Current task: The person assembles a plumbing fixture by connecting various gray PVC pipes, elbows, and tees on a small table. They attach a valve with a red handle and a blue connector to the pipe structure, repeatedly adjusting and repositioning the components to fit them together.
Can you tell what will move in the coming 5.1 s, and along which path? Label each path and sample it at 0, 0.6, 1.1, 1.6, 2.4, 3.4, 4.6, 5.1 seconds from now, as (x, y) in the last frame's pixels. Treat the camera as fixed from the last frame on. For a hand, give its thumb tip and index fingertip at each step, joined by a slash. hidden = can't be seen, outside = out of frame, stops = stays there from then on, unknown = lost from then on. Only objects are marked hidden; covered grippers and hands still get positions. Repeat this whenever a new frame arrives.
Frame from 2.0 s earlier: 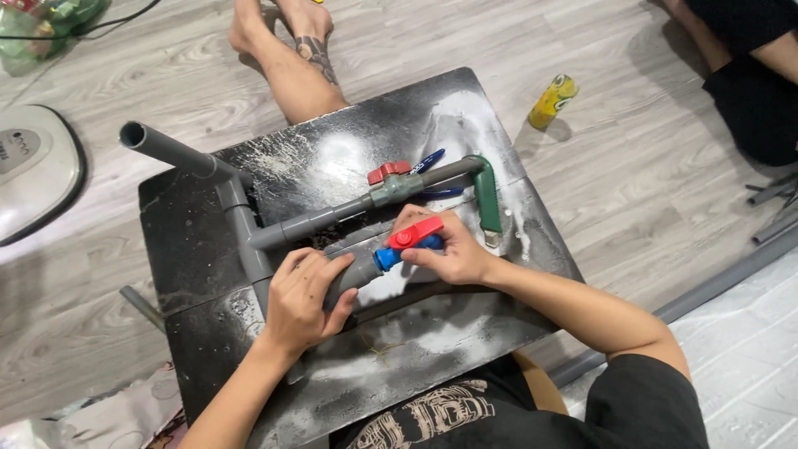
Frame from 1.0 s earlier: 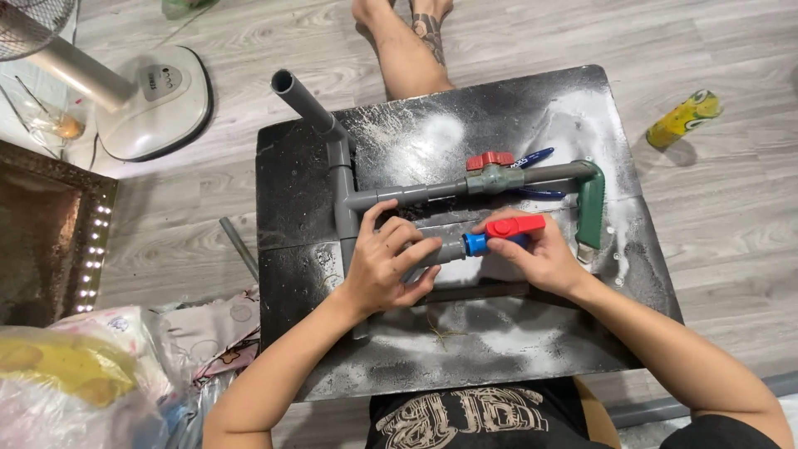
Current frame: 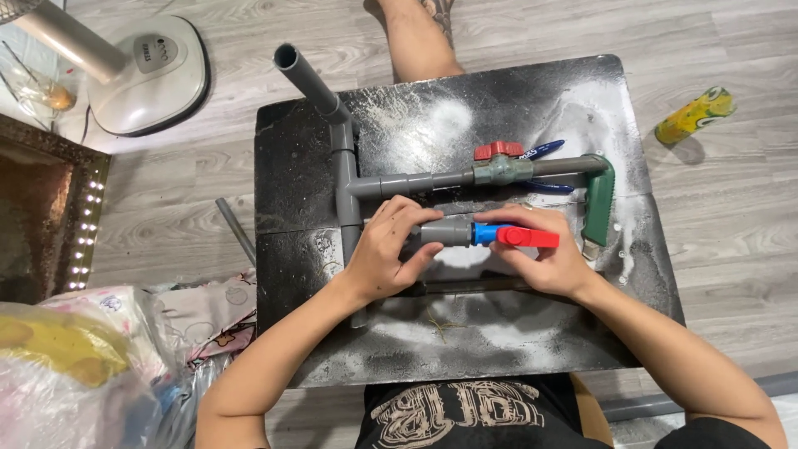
blue valve with red handle and gray coupling: (490, 233) (491, 232) (485, 242) (491, 235) (487, 238) (490, 246) (472, 268) (476, 273)
left hand: (440, 245)/(442, 213) (444, 245)/(452, 222) (436, 241)/(442, 207) (442, 244)/(452, 231) (437, 244)/(447, 216) (442, 250)/(445, 219) (452, 281)/(444, 246) (451, 292)/(441, 252)
right hand: (493, 245)/(479, 216) (506, 239)/(480, 220) (486, 257)/(473, 226) (504, 224)/(474, 220) (489, 252)/(470, 224) (477, 260)/(472, 228) (462, 282)/(453, 255) (462, 295)/(453, 266)

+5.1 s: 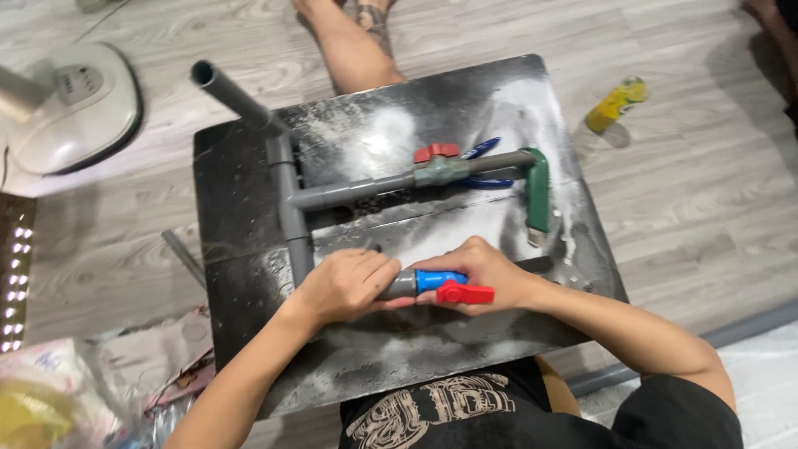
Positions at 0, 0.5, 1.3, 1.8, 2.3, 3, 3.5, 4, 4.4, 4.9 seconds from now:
blue valve with red handle and gray coupling: (433, 282) (434, 253) (454, 233) (450, 243) (458, 235) (442, 253) stops
left hand: (410, 304)/(398, 265) (398, 270)/(380, 219) (386, 234)/(386, 218) (386, 246)/(390, 223) (389, 236)/(393, 211) (384, 264)/(389, 241) (387, 265)/(382, 229) (388, 265)/(391, 228) stops
right hand: (422, 305)/(410, 278) (424, 270)/(420, 252) (440, 249)/(438, 230) (449, 261)/(444, 246) (452, 254)/(445, 236) (438, 269)/(428, 251) (436, 273)/(426, 249) (446, 277)/(439, 256) stops

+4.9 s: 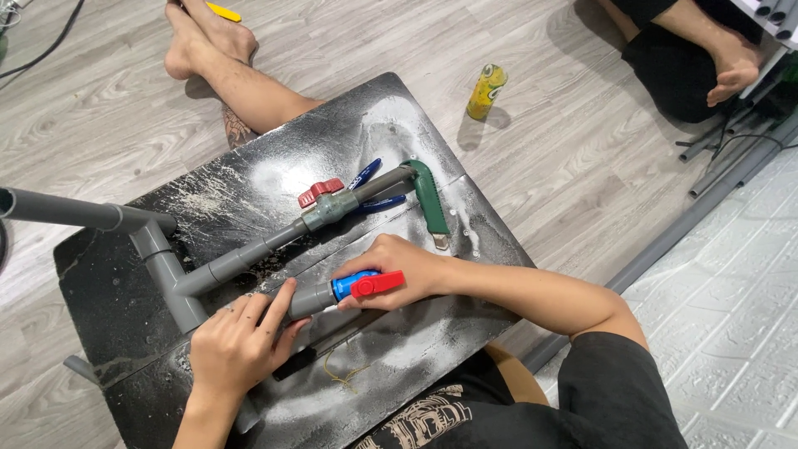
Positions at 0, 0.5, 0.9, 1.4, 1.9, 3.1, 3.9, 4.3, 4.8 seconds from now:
blue valve with red handle and gray coupling: (347, 287) (346, 287) (347, 286) (346, 284) (353, 278) (364, 186) (372, 188) (321, 164) (347, 150)
short gray PVC pipe: hidden hidden hidden hidden hidden (264, 305) (319, 272) stops
left hand: (298, 312)/(287, 277) (298, 312)/(287, 277) (298, 311)/(287, 276) (300, 310)/(283, 279) (299, 308)/(280, 277) (260, 316)/(259, 290) (204, 239)/(203, 250) (138, 219)/(112, 208) (138, 219)/(134, 207)
right hand: (348, 307)/(338, 288) (348, 307)/(340, 289) (348, 306)/(340, 288) (349, 305)/(341, 287) (351, 302)/(340, 281) (352, 209)/(356, 171) (374, 205)/(372, 178) (316, 170)/(320, 147) (344, 159)/(350, 136)

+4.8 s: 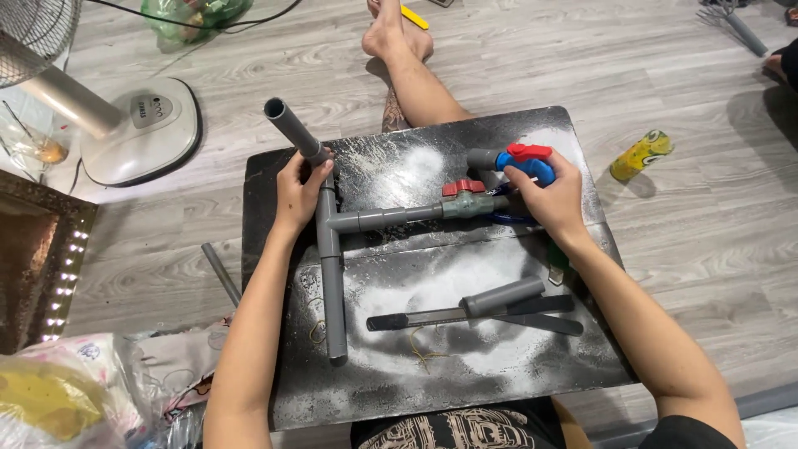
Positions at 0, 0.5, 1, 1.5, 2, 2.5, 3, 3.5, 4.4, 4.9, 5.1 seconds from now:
blue valve with red handle and gray coupling: (512, 161) (509, 161) (510, 161) (509, 163) (507, 164) (508, 147) (480, 189) (457, 257) (463, 274) stops
left hand: (332, 159)/(329, 150) (331, 160)/(328, 151) (329, 166)/(326, 154) (329, 168)/(327, 157) (328, 167)/(326, 155) (289, 161)/(286, 150) (263, 161)/(264, 154) (302, 197)/(279, 181) (306, 201)/(289, 181) stops
right hand: (507, 167)/(519, 150) (505, 168)/(519, 153) (507, 168)/(520, 155) (506, 168)/(521, 155) (505, 168)/(520, 154) (503, 159)/(519, 136) (474, 196)/(477, 178) (446, 271)/(447, 249) (469, 301)/(458, 271) (464, 294)/(461, 268) (463, 297)/(462, 268)

